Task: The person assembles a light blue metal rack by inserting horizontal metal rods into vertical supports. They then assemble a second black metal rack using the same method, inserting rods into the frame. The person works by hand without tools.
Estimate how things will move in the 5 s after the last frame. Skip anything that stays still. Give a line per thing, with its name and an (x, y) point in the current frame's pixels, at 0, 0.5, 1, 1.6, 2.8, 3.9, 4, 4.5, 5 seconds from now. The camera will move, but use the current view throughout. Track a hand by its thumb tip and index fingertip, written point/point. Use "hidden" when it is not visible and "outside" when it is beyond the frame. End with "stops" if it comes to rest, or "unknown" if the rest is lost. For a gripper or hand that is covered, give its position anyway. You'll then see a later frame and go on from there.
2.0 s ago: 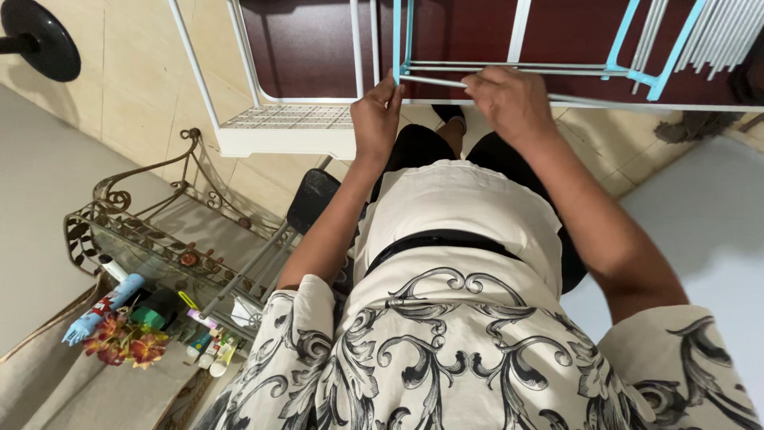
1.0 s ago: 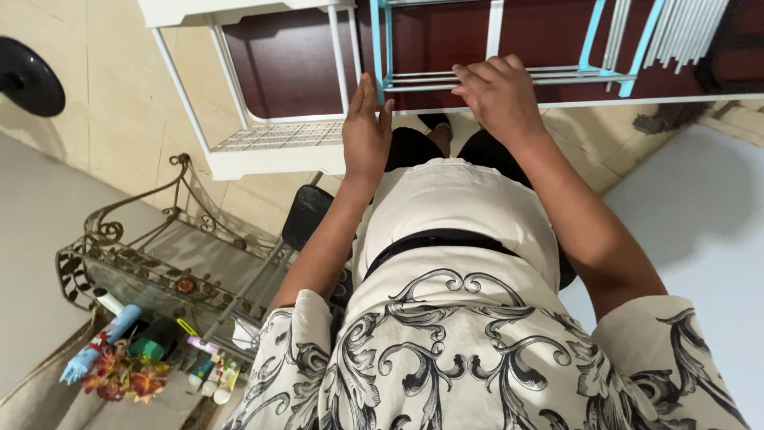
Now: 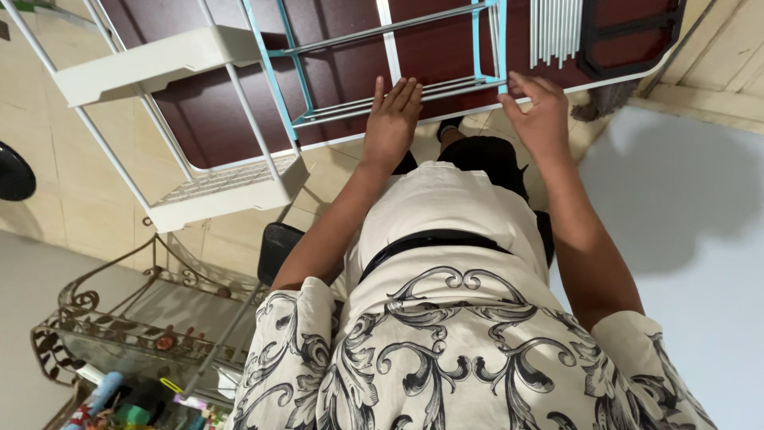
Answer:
light blue rack frame with metal rods: (388, 54) (353, 69) (354, 72) (354, 73) (351, 67) (310, 32) (310, 32) (312, 62) (312, 62)
silver metal rod: (400, 105) (365, 113) (363, 115) (365, 114) (365, 116) (333, 113) stops
silver metal rod: hidden hidden hidden hidden hidden outside outside outside (480, 45)
left hand: (417, 107)/(419, 85) (415, 112)/(430, 86) (412, 112)/(427, 89) (413, 113)/(431, 90) (421, 115)/(433, 89) (426, 46)/(434, 15) (424, 44)/(434, 15) (427, 32)/outside (410, 28)/outside
right hand: (502, 98)/(509, 72) (460, 99)/(465, 78) (462, 101)/(464, 83) (464, 101)/(463, 83) (470, 98)/(463, 81) (447, 57)/(453, 59) (446, 59)/(454, 62) (487, 65)/(495, 56) (556, 93)/(563, 82)

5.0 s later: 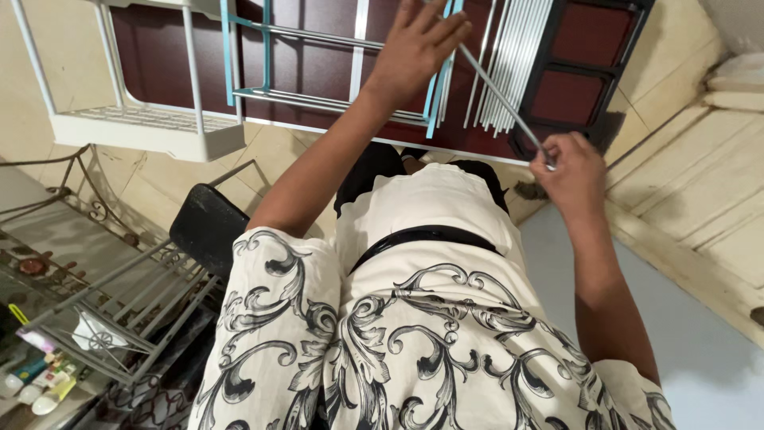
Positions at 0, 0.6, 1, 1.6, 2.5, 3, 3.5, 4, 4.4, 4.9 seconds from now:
light blue rack frame with metal rods: (340, 54) (340, 54) (340, 54) (413, 113) (411, 111) (415, 114) (418, 116) (430, 96) (420, 73) (413, 66)
silver metal rod: (492, 86) (461, 95) (451, 107) (432, 110) (421, 118) (427, 111) (429, 109) (438, 93) (431, 74) (412, 69)
left hand: (437, 45)/(467, 21) (395, 87)/(406, 67) (381, 98)/(389, 80) (290, 85)/(274, 51) (282, 86)/(284, 63) (289, 92)/(293, 70) (295, 95)/(296, 69) (314, 80)/(308, 42) (364, 83)/(375, 52) (447, 84)/(462, 60)
right hand: (539, 153)/(548, 146) (488, 114)/(494, 105) (421, 110)/(422, 98) (374, 99)/(373, 93) (359, 100)/(357, 92) (363, 97)/(360, 93) (381, 97)/(368, 91) (395, 89)/(401, 74) (501, 102)/(502, 83) (509, 98)/(525, 82)

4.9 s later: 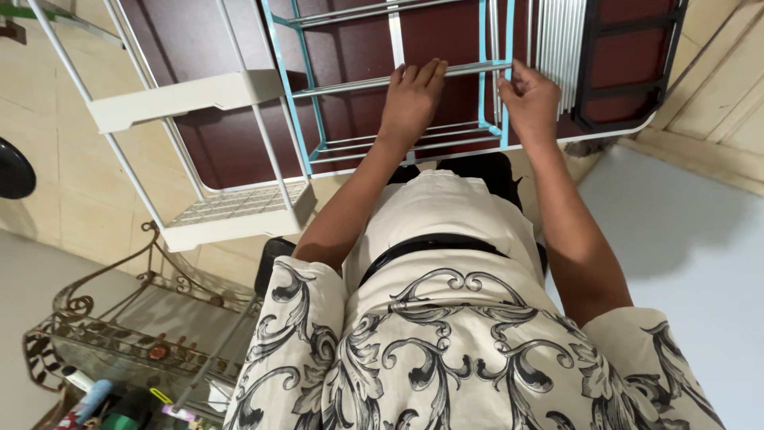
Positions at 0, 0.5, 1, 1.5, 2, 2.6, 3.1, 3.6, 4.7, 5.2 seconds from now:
light blue rack frame with metal rods: (400, 79) (395, 88) (395, 92) (396, 90) (395, 94) (391, 93) (398, 73) stops
silver metal rod: (400, 81) (396, 87) (396, 92) (397, 90) (396, 94) (391, 95) (400, 82) stops
silver metal rod: hidden hidden hidden hidden hidden (531, 46) (531, 46) (541, 23) outside (512, 29)
left hand: (436, 86)/(443, 60) (444, 89)/(465, 65) (442, 92)/(464, 70) (446, 89)/(465, 71) (447, 90)/(464, 72) (443, 93)/(458, 74) (487, 67)/(502, 38) (536, 49)/(549, 18) outside (452, 18)/outside
right hand: (500, 80)/(511, 59) (502, 83)/(499, 63) (502, 84)/(499, 68) (504, 82)/(498, 69) (498, 89)/(492, 84) (496, 95)/(489, 80) (538, 88)/(542, 78) (535, 85)/(544, 83) (612, 78)/(622, 68) (593, 73)/(600, 70)

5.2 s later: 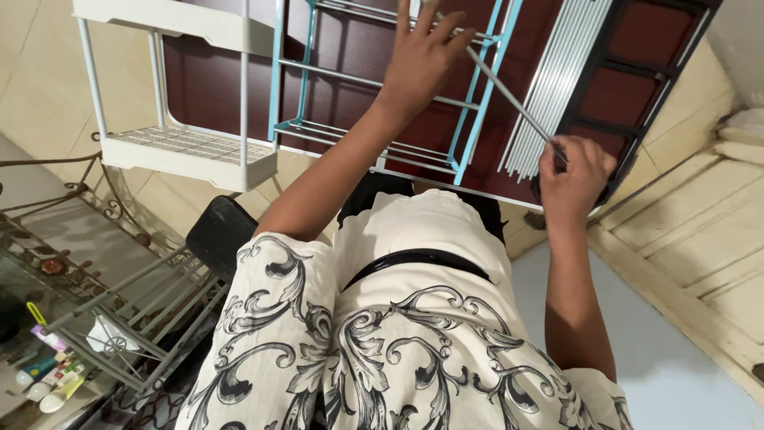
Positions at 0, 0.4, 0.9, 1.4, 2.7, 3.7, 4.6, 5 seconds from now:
light blue rack frame with metal rods: (382, 81) (382, 81) (382, 81) (405, 95) (415, 108) (414, 92) (394, 53) (390, 50)
silver metal rod: (495, 80) (455, 102) (424, 90) (426, 70) (428, 68) (426, 47) (407, 7) (398, 5)
left hand: (449, 50)/(469, 29) (415, 86)/(423, 66) (336, 75)/(339, 52) (294, 37)/(275, 1) (298, 43)/(302, 30) (315, 40)/(306, 0) (420, 23)/outside (458, 22)/outside
right hand: (548, 145)/(554, 145) (451, 114)/(454, 97) (388, 88)/(382, 75) (371, 52)/(365, 42) (372, 50)/(360, 40) (386, 45)/(390, 20) (496, 36)/(521, 20) (493, 30)/(510, 15)

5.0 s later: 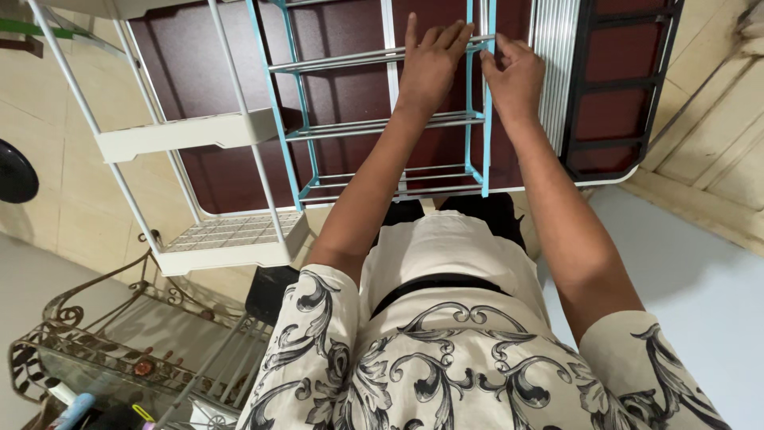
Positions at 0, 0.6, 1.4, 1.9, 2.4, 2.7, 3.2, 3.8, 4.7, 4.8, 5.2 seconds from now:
silver metal rod: (380, 54) (377, 56) (371, 63) stops
silver metal rod: hidden hidden hidden hidden (492, 81) (492, 81) (520, 79) (538, 61) (524, 50) (501, 53) (462, 86)
left hand: (445, 56)/(468, 21) (442, 58)/(468, 33) (440, 61)/(464, 39) (438, 61)/(458, 35) (486, 86)/(505, 53) (514, 112)/(532, 99) (522, 109)/(519, 107) (527, 99)/(542, 80) (484, 15)/outside (449, 19)/outside (397, 73)/(402, 41)
right hand: (482, 54)/(494, 35) (489, 49)/(485, 37) (479, 64)/(485, 57) (487, 65)/(484, 46) (508, 112)/(507, 99) (508, 130)/(515, 126) (519, 136)/(526, 135) (531, 136)/(537, 136) (582, 126)/(590, 118) (566, 112)/(571, 101) (445, 87)/(442, 70)

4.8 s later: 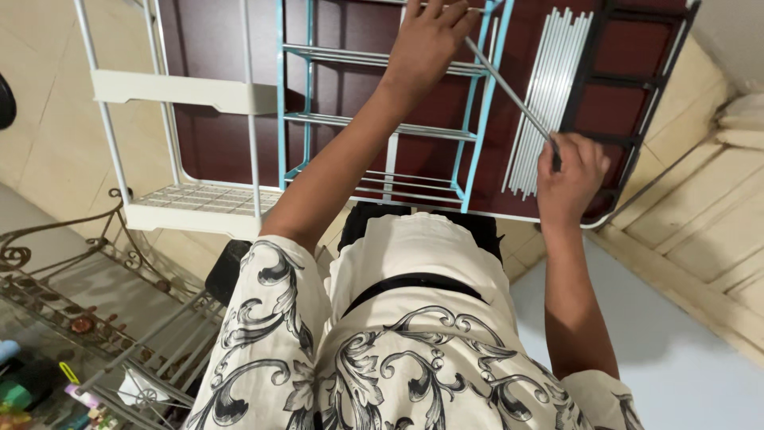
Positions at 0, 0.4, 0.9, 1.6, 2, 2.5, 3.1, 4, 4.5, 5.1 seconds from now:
light blue rack frame with metal rods: (382, 98) (382, 98) (382, 98) (361, 89) (362, 88) (357, 83) (365, 85) (357, 77) (353, 74) (360, 80)
silver metal rod: (495, 74) (453, 97) (373, 66) outside outside outside outside outside outside outside
left hand: (455, 34)/(473, 9) (396, 73)/(406, 44) (288, 55)/(288, 24) outside outside outside outside outside outside outside
right hand: (547, 144)/(553, 134) (437, 95)/(437, 78) (344, 62)/(328, 51) outside outside outside outside outside (450, 5)/outside outside

